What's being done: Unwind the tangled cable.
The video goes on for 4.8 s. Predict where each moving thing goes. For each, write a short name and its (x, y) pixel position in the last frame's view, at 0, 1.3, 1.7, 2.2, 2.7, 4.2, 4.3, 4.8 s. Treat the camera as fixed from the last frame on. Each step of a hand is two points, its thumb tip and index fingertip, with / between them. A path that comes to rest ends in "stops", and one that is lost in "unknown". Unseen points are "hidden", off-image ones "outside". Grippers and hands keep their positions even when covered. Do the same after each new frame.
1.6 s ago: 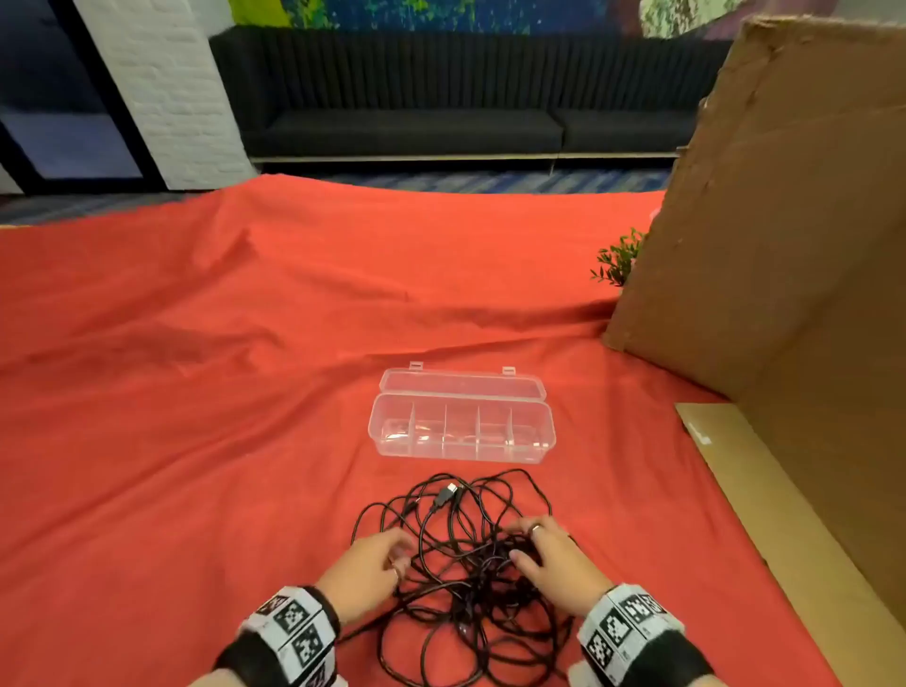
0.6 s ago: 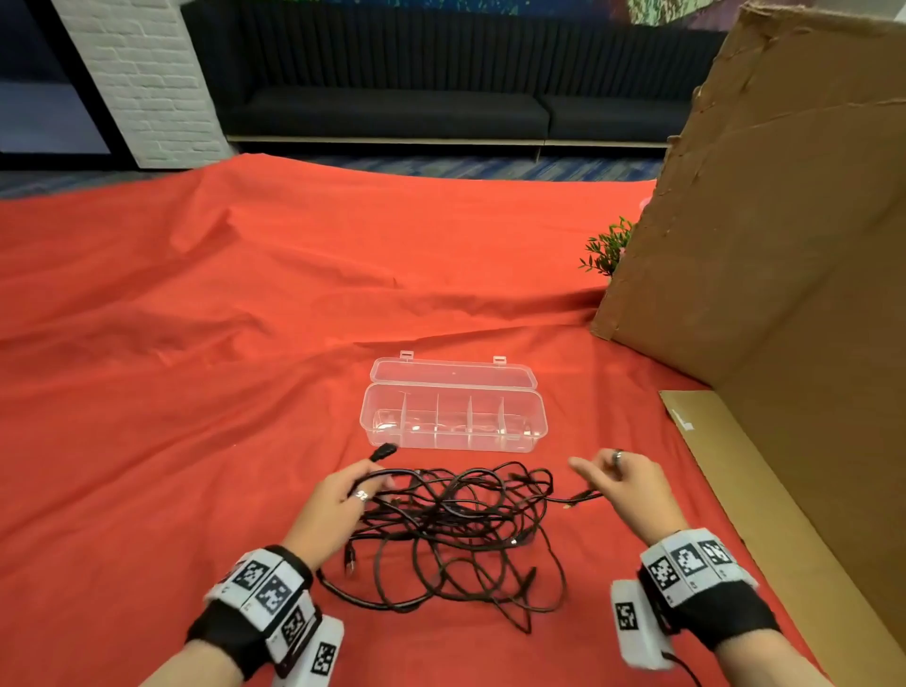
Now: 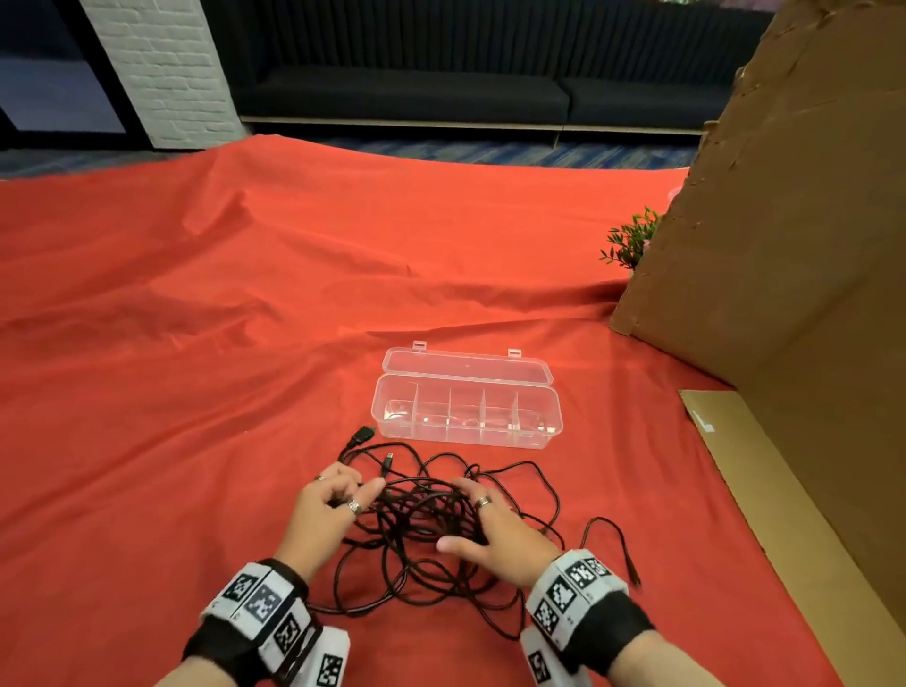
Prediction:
tangled black cable bundle: (425, 527) (431, 485) (461, 480) (459, 484) (453, 500) (398, 481) stops
left hand: (388, 485)/(345, 513) (442, 417)/(447, 443) (455, 399)/(466, 420) (413, 387)/(424, 399) (494, 491)/(470, 456) (378, 405)/(386, 415) (380, 403)/(385, 415) (375, 399)/(378, 419)
right hand: (434, 544)/(448, 479) (691, 329)/(702, 337) (483, 448)/(473, 458) (464, 458)/(467, 459) (481, 441)/(481, 459) (508, 448)/(536, 429) (512, 458)/(557, 508) (526, 430)/(559, 454)

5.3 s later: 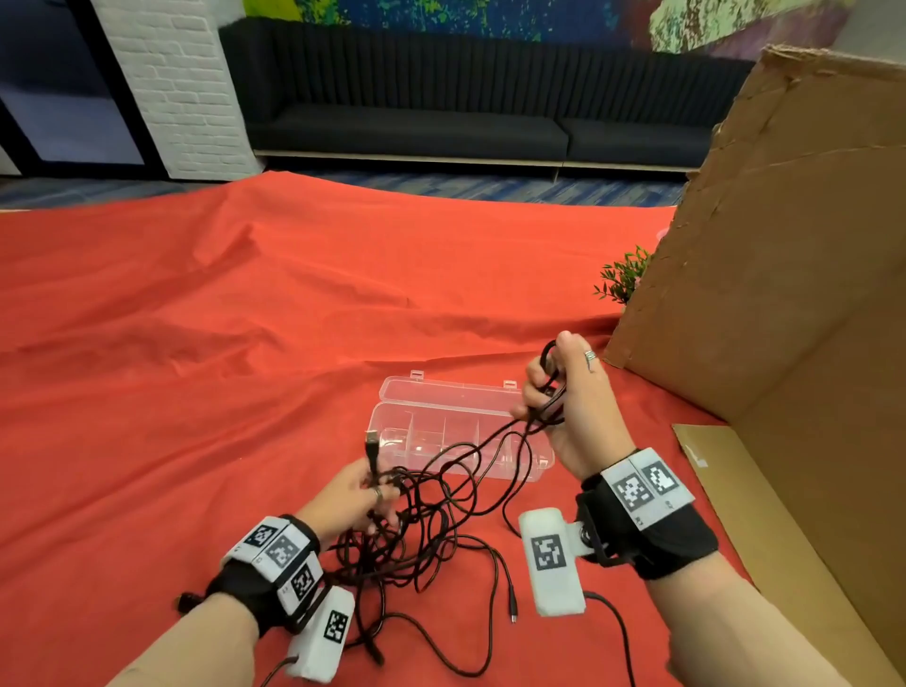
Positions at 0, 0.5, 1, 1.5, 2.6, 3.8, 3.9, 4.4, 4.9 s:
tangled black cable bundle: (418, 527) (451, 547) (345, 515) (337, 505) (347, 523) (353, 512) (353, 512) (381, 506) (416, 513)
thin black cable: hidden hidden (656, 468) (553, 549) (650, 430) stops
black USB cable: hidden hidden hidden hidden hidden hidden hidden (577, 367) (527, 393)
left hand: (394, 491)/(390, 482) (519, 540)/(517, 442) (422, 509)/(390, 518) (474, 449)/(471, 472) (402, 534)/(405, 517) (402, 492)/(386, 504) (398, 481)/(387, 501) (390, 489)/(383, 508) (487, 464)/(498, 419)
right hand: (561, 334)/(560, 365) (539, 308)/(543, 346) (744, 305)/(744, 344) (476, 477)/(479, 492) (480, 471)/(494, 457) (418, 516)/(437, 497) (430, 516)/(438, 530) (627, 278)/(616, 304) (548, 287)/(551, 320)

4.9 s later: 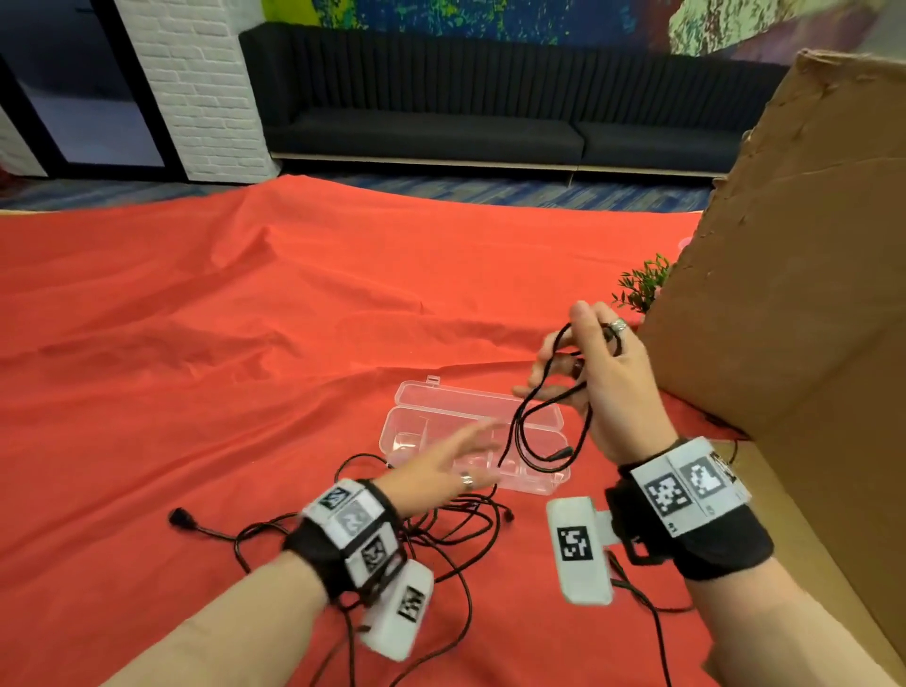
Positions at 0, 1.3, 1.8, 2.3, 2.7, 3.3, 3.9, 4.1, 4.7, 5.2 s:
tangled black cable bundle: (432, 531) (391, 529) (429, 533) (446, 527) (466, 508) (476, 514) (463, 510) (462, 520) (446, 528) (447, 518)
black USB cable: (549, 411) (583, 431) (547, 540) (560, 525) (556, 471) (561, 481) (559, 467) (552, 470) (554, 491) (565, 497)
left hand: (504, 480)/(515, 434) (446, 528)/(442, 520) (464, 469)/(455, 482) (473, 477)/(482, 461) (461, 480)/(453, 429) (434, 436)/(452, 433) (473, 442)/(468, 452) (454, 406)/(476, 443) (436, 427)/(447, 446) (408, 385)/(419, 412)
right hand: (573, 301)/(576, 336) (594, 345)/(606, 378) (467, 513)/(488, 514) (476, 476)/(491, 505) (529, 391)/(518, 421) (564, 391)/(567, 420) (542, 401)/(525, 422) (526, 409)/(511, 431) (498, 438)/(517, 465) (527, 447)/(560, 466)

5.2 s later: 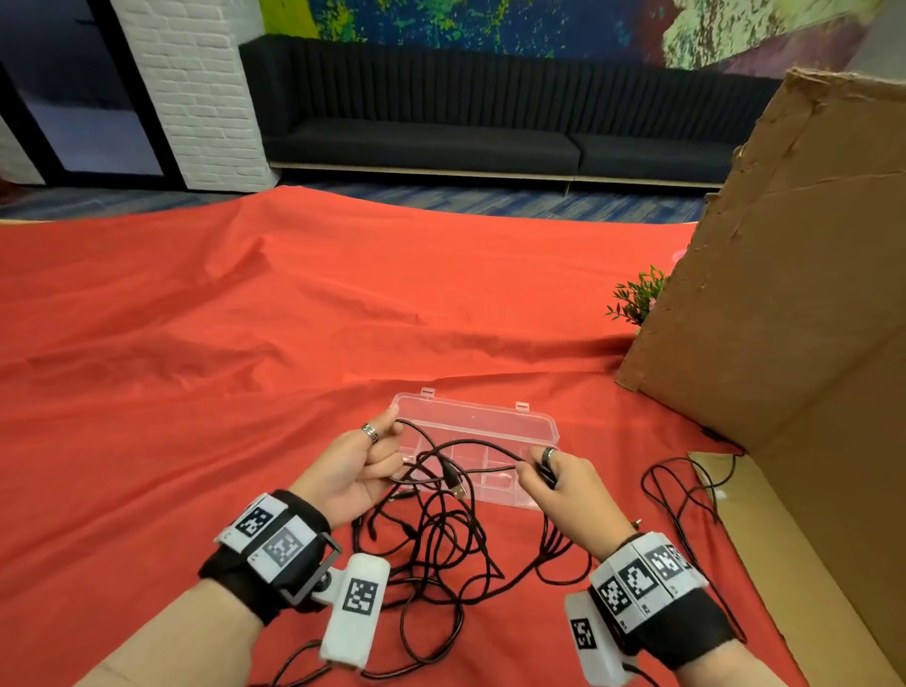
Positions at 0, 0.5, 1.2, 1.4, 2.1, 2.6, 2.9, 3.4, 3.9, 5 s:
tangled black cable bundle: (436, 538) (430, 551) (435, 555) (432, 555) (429, 557) (417, 520) (449, 522) (351, 512) (382, 494) (424, 506)
black USB cable: (549, 527) (554, 551) (708, 468) (693, 507) (679, 555) stops
thick black cable: hidden hidden hidden hidden hidden (539, 407) (503, 399) (505, 564) (499, 465) (488, 452)
left hand: (397, 402)/(408, 429) (384, 461)/(385, 481) (415, 541)/(390, 556) (412, 547)/(399, 552) (422, 558)/(364, 568) (359, 514)/(337, 495) (510, 574)/(513, 559) (418, 495)/(405, 506) (408, 500)/(397, 524) (417, 508)/(414, 462)
right hand: (519, 464)/(551, 484) (519, 469)/(537, 499) (705, 387)/(725, 423) (700, 457)/(703, 474) (523, 511)/(525, 526) (604, 338)/(618, 397) (558, 323)/(594, 393) (518, 470)/(536, 416) (522, 383)/(537, 431) (497, 425)/(546, 463)

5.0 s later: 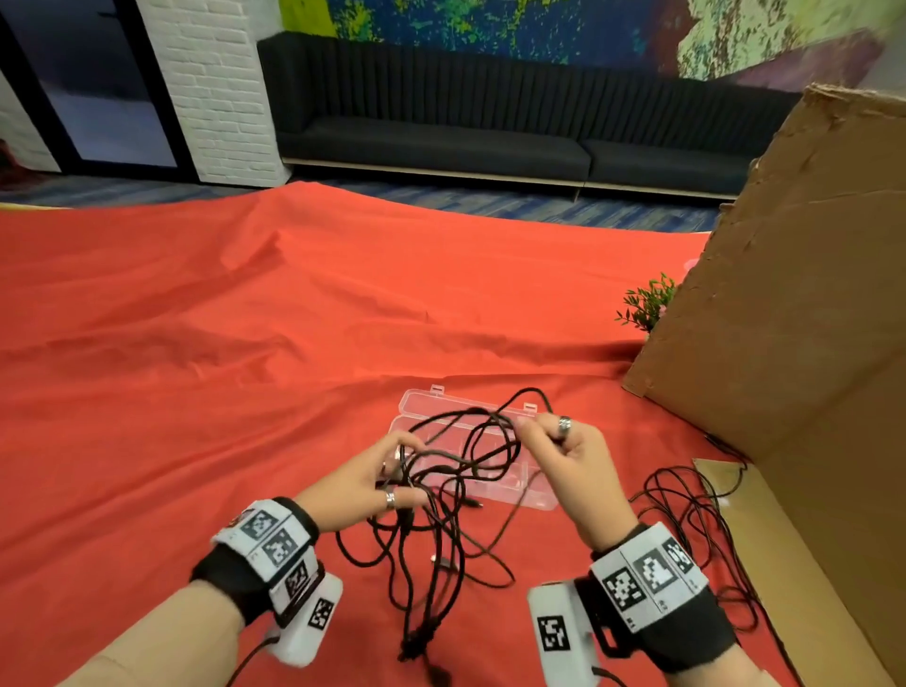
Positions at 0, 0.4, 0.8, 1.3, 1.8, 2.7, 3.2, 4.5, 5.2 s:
tangled black cable bundle: (439, 496) (415, 486) (391, 496) (388, 523) (400, 519) (405, 507) (392, 490) (418, 493) (412, 507)
thick black cable: (503, 446) (543, 437) (539, 472) (476, 510) (464, 524) (485, 485) (518, 481) (494, 520) (520, 471)
left hand: (431, 498)/(429, 454) (363, 446)/(360, 461) (317, 471)/(306, 465) (307, 489)/(324, 474) (415, 529)/(396, 536) (403, 482)/(378, 476) (332, 437)/(330, 449) (434, 451)/(443, 459) (375, 434)/(395, 442)
right hand: (513, 420)/(561, 458) (588, 415)/(596, 453) (599, 399)/(625, 432) (480, 557)/(463, 514) (458, 486)/(477, 513) (501, 451)/(499, 476) (578, 430)/(569, 448) (437, 502)/(446, 462) (544, 408)/(561, 442)

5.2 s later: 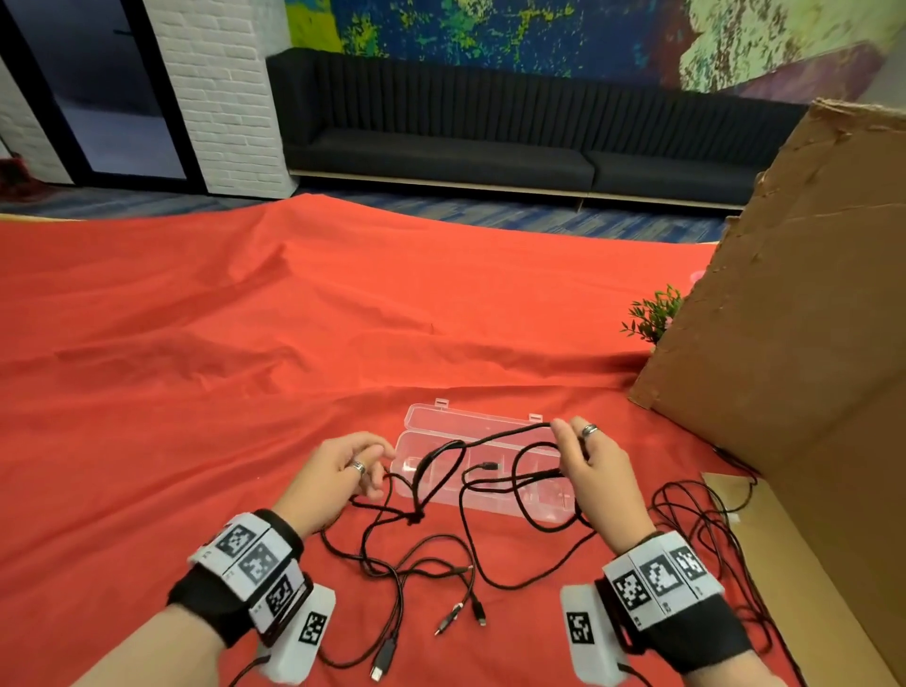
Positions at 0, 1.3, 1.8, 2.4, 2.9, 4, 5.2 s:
tangled black cable bundle: (418, 524) (387, 518) (381, 512) (407, 515) (404, 527) (354, 537) (412, 510)
thick black cable: (527, 489) (535, 489) (551, 480) (509, 507) (552, 499) (727, 469) (729, 513)
left hand: (380, 449)/(400, 457) (360, 445)/(381, 451) (357, 424)/(367, 441) (390, 407)/(393, 429) (356, 453)/(350, 456) (362, 463)/(370, 477) (428, 454)/(437, 442)
right hand: (551, 423)/(568, 458) (562, 425)/(573, 459) (592, 417)/(602, 450) (507, 431)/(504, 471) (569, 454)/(593, 472) (821, 442)/(801, 462) (601, 467)/(595, 434)

